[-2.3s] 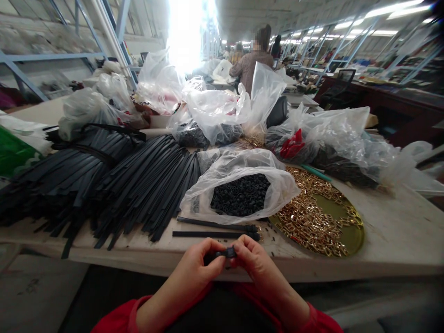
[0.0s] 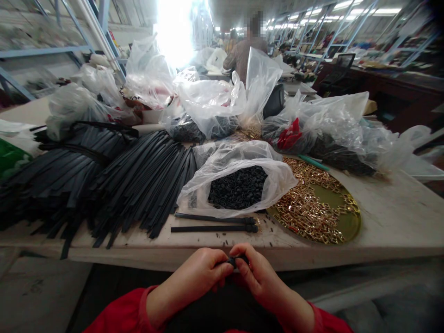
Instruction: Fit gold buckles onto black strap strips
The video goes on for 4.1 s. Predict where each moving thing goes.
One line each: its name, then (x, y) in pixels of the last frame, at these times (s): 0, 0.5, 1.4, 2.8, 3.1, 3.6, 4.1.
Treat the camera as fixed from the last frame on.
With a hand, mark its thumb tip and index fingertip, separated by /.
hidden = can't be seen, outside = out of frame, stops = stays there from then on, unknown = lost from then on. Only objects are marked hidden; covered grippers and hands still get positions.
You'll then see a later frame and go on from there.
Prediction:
black strap strip: (232, 263) (230, 258) (217, 225) (212, 227) stops
black strap strip: hidden hidden hidden (212, 229) (209, 244) (220, 232) (227, 240)
small black keeper loop: hidden hidden hidden hidden hidden (233, 220) (230, 240)
left hand: (231, 268)/(230, 280) (231, 265)/(235, 270) (177, 192)/(176, 194) (220, 225)/(223, 233) (222, 220)/(228, 226) (223, 229)/(228, 237) (229, 245)/(228, 258)
right hand: (238, 262)/(232, 258) (238, 261)/(232, 256) (250, 217)/(251, 217) (241, 200)/(240, 203) (238, 202)/(238, 202) (237, 220)/(236, 217) (232, 244)/(234, 238)

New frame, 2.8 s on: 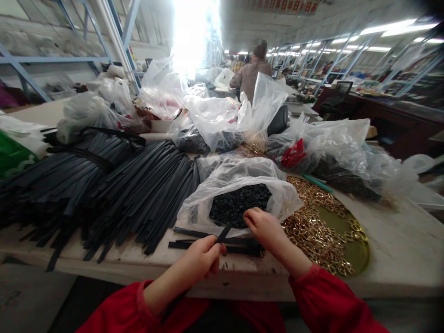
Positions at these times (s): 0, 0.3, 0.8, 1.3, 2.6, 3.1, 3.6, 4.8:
black strap strip: (214, 250) (210, 268) (223, 255) (230, 266) (234, 270) (203, 308) (218, 270) (227, 277)
gold buckle: hidden hidden hidden hidden hidden hidden (234, 283) (243, 269)
small black keeper loop: hidden hidden (237, 242) (234, 266) (237, 270) hidden hidden hidden
left hand: (223, 246)/(225, 256) (225, 241)/(231, 248) (226, 253)/(231, 262) (232, 271)/(230, 286) (241, 269)/(241, 269) (237, 269)/(231, 278) (233, 276)/(227, 285) (229, 282)/(231, 294)
right hand: (245, 219)/(244, 222) (241, 220)/(241, 221) (241, 244)/(240, 239) (236, 271)/(237, 264) (291, 227)/(289, 229) (243, 275)/(237, 279) (232, 300)/(234, 279) (245, 270)/(247, 263)

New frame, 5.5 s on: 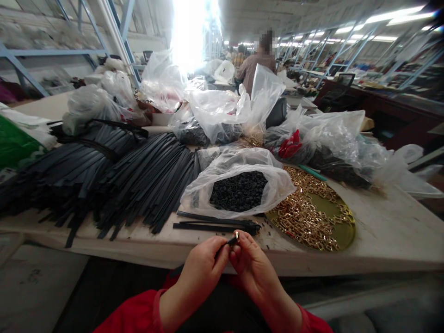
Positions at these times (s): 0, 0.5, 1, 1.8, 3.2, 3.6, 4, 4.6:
black strap strip: (225, 245) (224, 247) (224, 249) (232, 246) (219, 226) (221, 229) (223, 226) (225, 237)
small black keeper loop: hidden hidden hidden hidden (231, 219) (230, 222) (227, 225) (228, 237)
left hand: (229, 248)/(234, 251) (229, 250)/(231, 249) (230, 253)/(229, 257) (231, 248)/(223, 257) (221, 224)/(221, 229) (222, 229)/(223, 235) (224, 230)/(223, 236) (225, 241)/(226, 247)
right hand: (240, 237)/(239, 234) (238, 237)/(238, 241) (236, 240)/(236, 244) (228, 248)/(233, 251) (232, 212)/(229, 214) (232, 220)/(230, 219) (230, 223)/(233, 224) (231, 237)/(231, 235)

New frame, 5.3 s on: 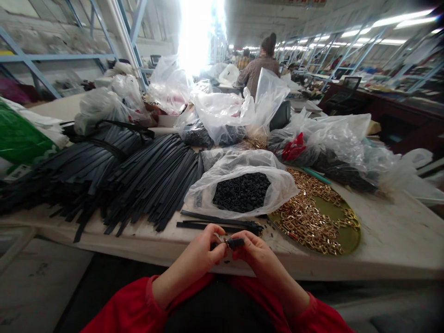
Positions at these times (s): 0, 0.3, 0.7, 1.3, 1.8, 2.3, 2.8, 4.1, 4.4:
black strap strip: (228, 244) (225, 249) (225, 245) (227, 248) (232, 269) (234, 277) (234, 273) (235, 273) (237, 258)
small black keeper loop: (230, 240) (230, 242) (229, 244) (229, 248) (234, 270) (236, 277) (236, 273) hidden hidden
left hand: (225, 245)/(225, 238) (227, 249)/(224, 245) (231, 244)/(229, 246) (234, 249)/(233, 250) (237, 272)/(233, 269) (240, 275)/(238, 278) (235, 273)/(230, 290) (233, 276)/(233, 290) (235, 266)/(238, 275)
right hand: (240, 236)/(230, 240) (231, 249)/(232, 253) (232, 233)/(239, 242) (230, 240)/(235, 245) (237, 270)/(239, 273) (239, 273)/(241, 276) (238, 272)/(236, 267) (242, 278)/(232, 269) (241, 263)/(233, 257)

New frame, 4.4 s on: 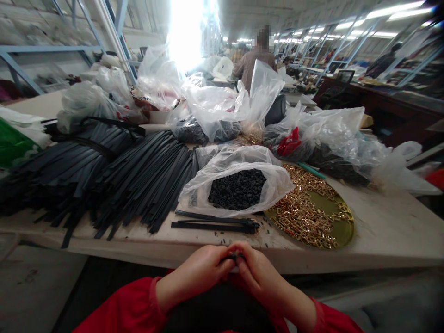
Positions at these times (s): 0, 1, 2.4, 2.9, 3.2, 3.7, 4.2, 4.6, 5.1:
black strap strip: (232, 256) (210, 219) stops
black strap strip: hidden hidden (206, 241) (205, 239) (207, 246) (188, 215) (216, 247) (204, 254) (203, 250)
small black keeper loop: hidden hidden hidden (234, 189) (229, 207) (257, 235) (234, 238) (233, 235) (231, 225)
left hand: (230, 265)/(233, 274) (168, 187)/(167, 189) (218, 221)/(218, 224) (218, 221)/(218, 222) (219, 231)/(222, 229) (137, 208)/(132, 209) (226, 242)/(227, 248) (221, 239)/(228, 240) (220, 233)/(229, 234)
right hand: (237, 262)/(228, 256) (238, 229)/(238, 214) (236, 193)/(234, 191) (236, 189)/(235, 189) (227, 208)/(227, 210) (262, 228)/(262, 225) (237, 238)/(236, 237) (234, 235)/(231, 227) (233, 228)/(234, 225)

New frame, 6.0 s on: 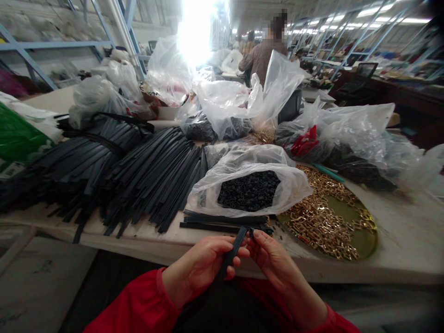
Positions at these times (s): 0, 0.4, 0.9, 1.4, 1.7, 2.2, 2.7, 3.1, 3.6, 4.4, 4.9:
black strap strip: (228, 261) (231, 264) (238, 247) (239, 255) (245, 257) (246, 246) (248, 252) (254, 250) (238, 240) (236, 243) (239, 254)
gold buckle: hidden hidden hidden hidden hidden hidden hidden (284, 216) (251, 247) (251, 239) (254, 243)
small black keeper loop: (251, 231) (253, 233) (247, 242) (242, 254) (243, 258) hidden hidden hidden hidden hidden hidden
left hand: (239, 252)/(248, 243) (244, 253)/(252, 250) (239, 249)/(242, 259) (242, 259)/(238, 278) (244, 264)/(240, 278) (248, 249)/(246, 254) (251, 256)/(251, 265) (257, 252)/(254, 262) (251, 243)/(248, 247) (239, 246)/(239, 257) (246, 260)/(245, 269)
right hand: (254, 232)/(252, 235) (257, 233)/(255, 237) (250, 242)/(251, 246) (243, 260)/(244, 254) (247, 257)/(248, 251) (292, 210)/(290, 211) (286, 208)/(287, 211) (286, 216)/(287, 222) (256, 241)/(254, 241) (258, 240)/(255, 240) (256, 247)/(256, 240)

